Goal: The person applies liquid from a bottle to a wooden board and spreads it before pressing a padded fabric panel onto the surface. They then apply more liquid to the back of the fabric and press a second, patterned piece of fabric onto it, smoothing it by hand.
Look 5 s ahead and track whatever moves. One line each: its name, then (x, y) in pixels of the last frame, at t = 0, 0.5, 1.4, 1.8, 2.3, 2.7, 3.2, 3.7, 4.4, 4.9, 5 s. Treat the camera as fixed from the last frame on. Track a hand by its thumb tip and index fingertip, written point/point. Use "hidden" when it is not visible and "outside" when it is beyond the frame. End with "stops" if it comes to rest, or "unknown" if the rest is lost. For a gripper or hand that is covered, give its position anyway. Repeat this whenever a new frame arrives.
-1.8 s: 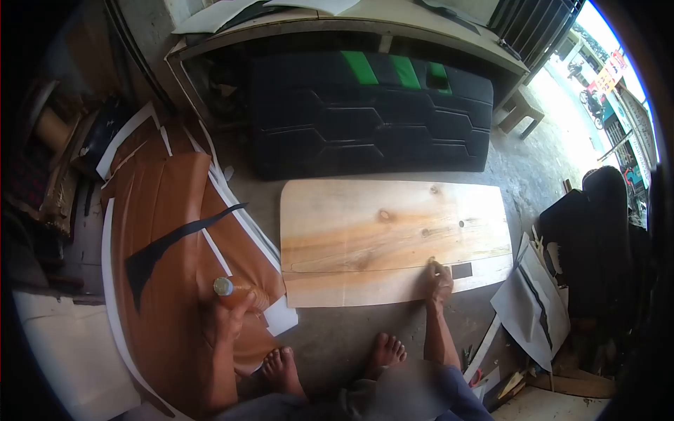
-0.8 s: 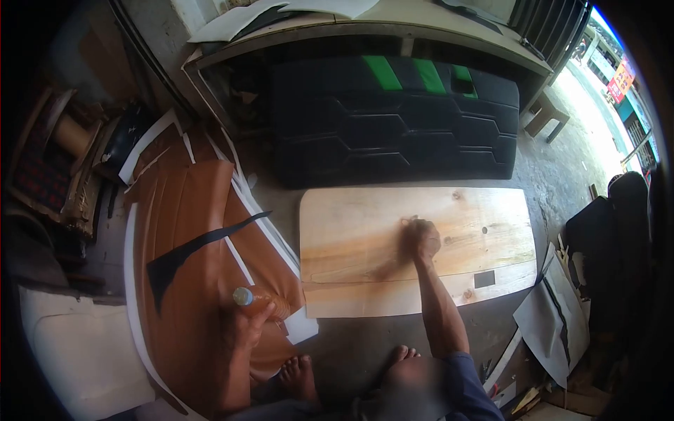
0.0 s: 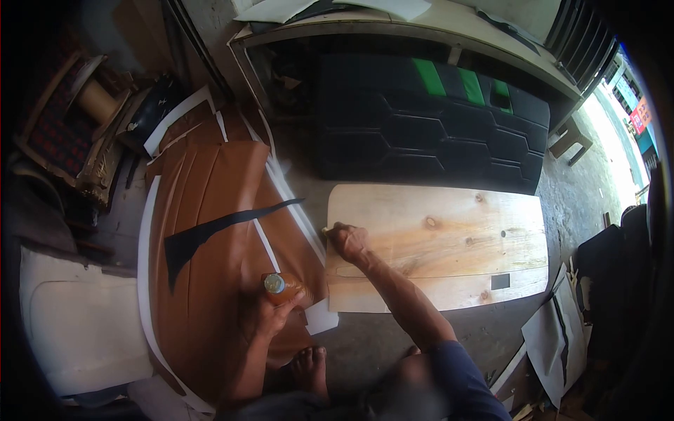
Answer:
plastic bottle of amber glue: (282, 288) (283, 288) (354, 301) (329, 288) (328, 287) (331, 288) (342, 282) (349, 287) (398, 300) (382, 287) (381, 284)
small yellowish glue spreader: (327, 230) (385, 299) (381, 304) (405, 300) (376, 314) (433, 295) (408, 317) (362, 343) (423, 313) (481, 291) (441, 306)
left hand: (301, 294)/(290, 279) (300, 293)/(291, 277) (353, 309)/(348, 290) (348, 292)/(335, 280) (346, 294)/(334, 281) (347, 296)/(336, 282) (357, 290)/(346, 275) (364, 297)/(353, 280) (394, 305)/(395, 289) (393, 295)/(383, 275) (395, 293)/(385, 272)
right hand: (332, 232)/(331, 234) (397, 302)/(391, 298) (386, 326)/(383, 313) (402, 307)/(402, 303) (369, 338)/(366, 331) (426, 306)/(426, 302) (417, 331)/(426, 325) (397, 349)/(411, 345) (427, 331)/(428, 320) (478, 297)/(477, 294) (454, 308)/(453, 304)

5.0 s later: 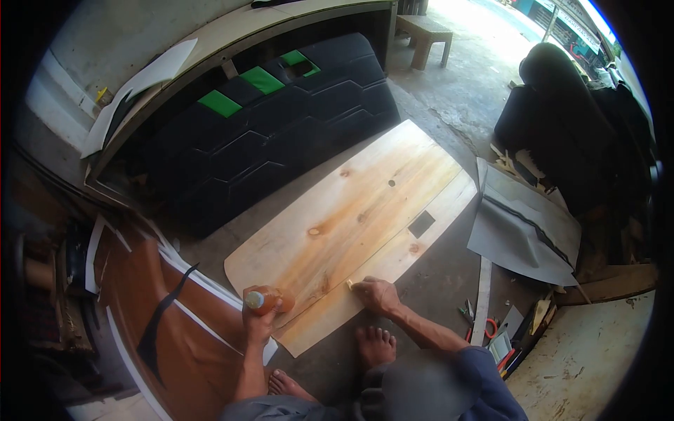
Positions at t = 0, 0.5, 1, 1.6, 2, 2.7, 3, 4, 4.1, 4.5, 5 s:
plastic bottle of amber glue: (265, 301) (267, 300) (269, 302) (265, 306) (267, 304) (267, 304) (265, 303) (281, 275) (284, 277) (296, 274) (285, 273)
small yellowish glue spreader: (352, 284) (375, 272) (398, 270) (298, 346) (290, 360) (298, 364) (302, 367) (410, 199) (453, 178) (463, 170) (470, 184)
left hand: (282, 302)/(263, 290) (281, 303)/(263, 290) (283, 305)/(264, 293) (284, 306)/(266, 294) (284, 308)/(265, 294) (284, 307)/(265, 294) (283, 304)/(265, 294) (296, 274)/(278, 268) (299, 275)/(280, 266) (313, 275)/(294, 259) (296, 273)/(275, 263)
right hand: (365, 279)/(364, 275) (384, 277)/(383, 273) (395, 281)/(393, 274) (316, 350)/(307, 346) (303, 361)/(293, 357) (295, 341)/(287, 337) (304, 341)/(299, 336) (416, 204)/(411, 203) (454, 178)/(453, 179) (464, 174)/(462, 173) (476, 185)/(474, 183)

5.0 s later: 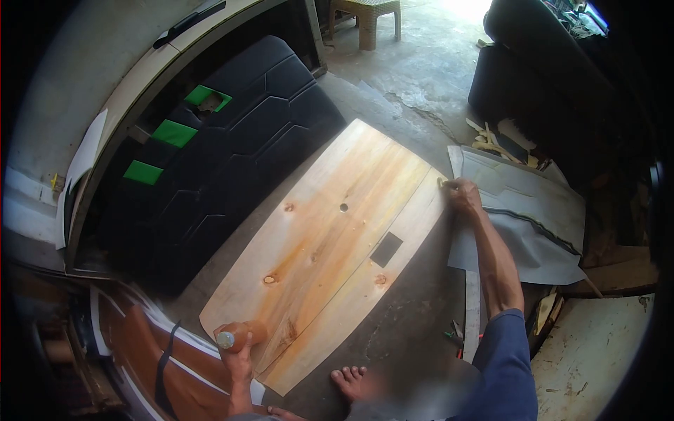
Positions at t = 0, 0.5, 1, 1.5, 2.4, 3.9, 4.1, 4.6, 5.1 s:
small yellowish glue spreader: (442, 183) (442, 200) (393, 269) (250, 345) (400, 201) (374, 282) (419, 238) (360, 259) (408, 183)
right hand: (450, 185)/(449, 181) (445, 204)/(444, 198) (400, 279)/(395, 272) (263, 358)/(257, 348) (401, 203)/(401, 200) (390, 281)/(385, 275) (414, 252)/(414, 244) (363, 268)/(362, 263) (407, 191)/(406, 191)

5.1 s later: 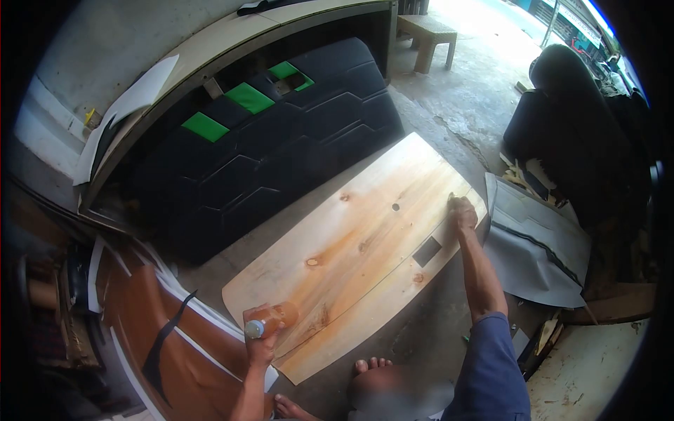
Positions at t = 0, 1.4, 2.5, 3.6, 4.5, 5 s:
plastic bottle of amber glue: (272, 320) (251, 307) (246, 312) (246, 315) (251, 314) (241, 323)
small yellowish glue spreader: (452, 197) (441, 158) (443, 160) (374, 202) (250, 304) (214, 350)
left hand: (284, 324)/(264, 311) (262, 304)/(245, 299) (249, 311)/(235, 304) (254, 314)/(237, 306) (263, 313)/(245, 309) (251, 325)/(235, 321)
right hand: (451, 203)/(449, 203) (445, 161)/(446, 158) (445, 163)/(450, 164) (393, 211)/(390, 205) (281, 305)/(276, 294) (257, 336)/(247, 327)

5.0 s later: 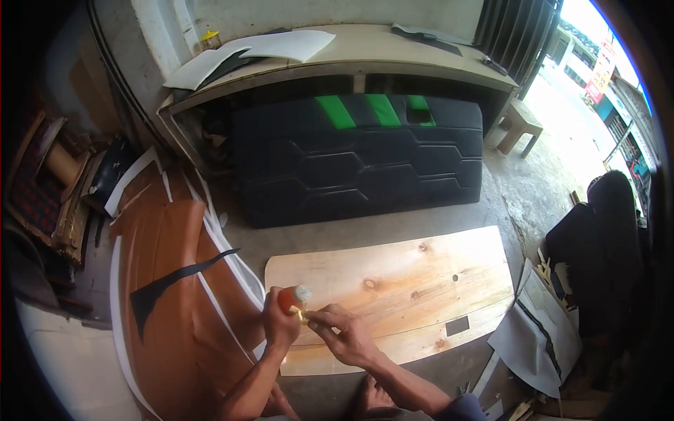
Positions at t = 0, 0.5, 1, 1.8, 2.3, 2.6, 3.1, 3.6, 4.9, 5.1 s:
plastic bottle of amber glue: (293, 299) (250, 311) (242, 319) (237, 327) (237, 318) (314, 319) (450, 376) (509, 410) (503, 408) (503, 408)
small yellowish glue spreader: (299, 314) (427, 239) (276, 259) (292, 293) (328, 328) (439, 405) outside (516, 393) stops
grey and black padded fabric panel: (537, 330) (537, 330) (537, 330) (537, 330) (537, 330) (537, 330) (537, 330) (535, 340) (448, 288) (410, 253)
left hand: (301, 304)/(289, 295) (264, 314)/(251, 303) (252, 322)/(238, 309) (249, 329)/(235, 316) (255, 322)/(241, 307) (327, 330)/(315, 310) (443, 391)/(460, 368) (503, 417)/(518, 400) (478, 336)/(467, 309) (445, 388)/(442, 364)
right hand: (325, 316)/(318, 304) (423, 242)/(425, 240) (279, 267)/(274, 259) (301, 286)/(294, 284) (341, 338)/(334, 333) (443, 409)/(458, 403) outside (546, 383)/(540, 389) outside outside

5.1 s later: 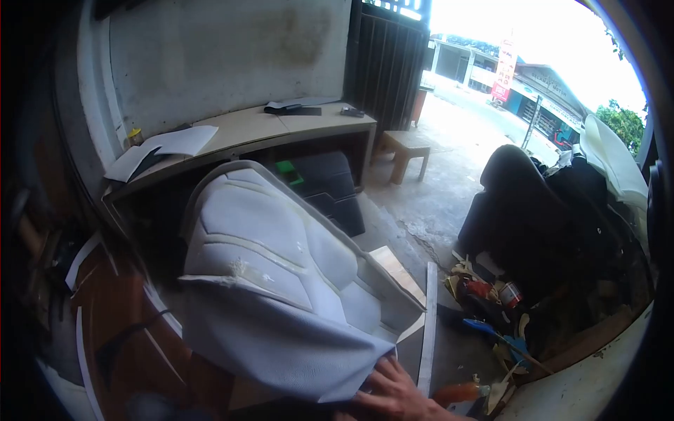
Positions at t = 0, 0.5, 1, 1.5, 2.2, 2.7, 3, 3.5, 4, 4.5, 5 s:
grey and black padded fabric panel: (290, 282) (140, 213) (188, 262) (361, 313) (438, 305) (279, 295) (270, 192) (303, 308) (315, 302) stops
left hand: (357, 386)/(351, 367) (350, 418)/(352, 400) (253, 415)/(258, 404) (160, 347)/(162, 340) (249, 326)/(258, 297) (119, 200)/(121, 190) (90, 110)/(101, 93) (253, 379)/(257, 369) (220, 401)/(205, 394) (209, 379)/(205, 381) (221, 368)/(212, 361)
right hand: (347, 411)/(333, 392) (238, 216)/(252, 146) (232, 178)/(243, 153) (364, 203)/(366, 185) (440, 262)/(438, 246) (437, 200)/(437, 190) (440, 129)/(442, 118) (401, 321)/(403, 305) (425, 347)/(429, 332) (405, 344)/(418, 334) (441, 395)/(460, 398)

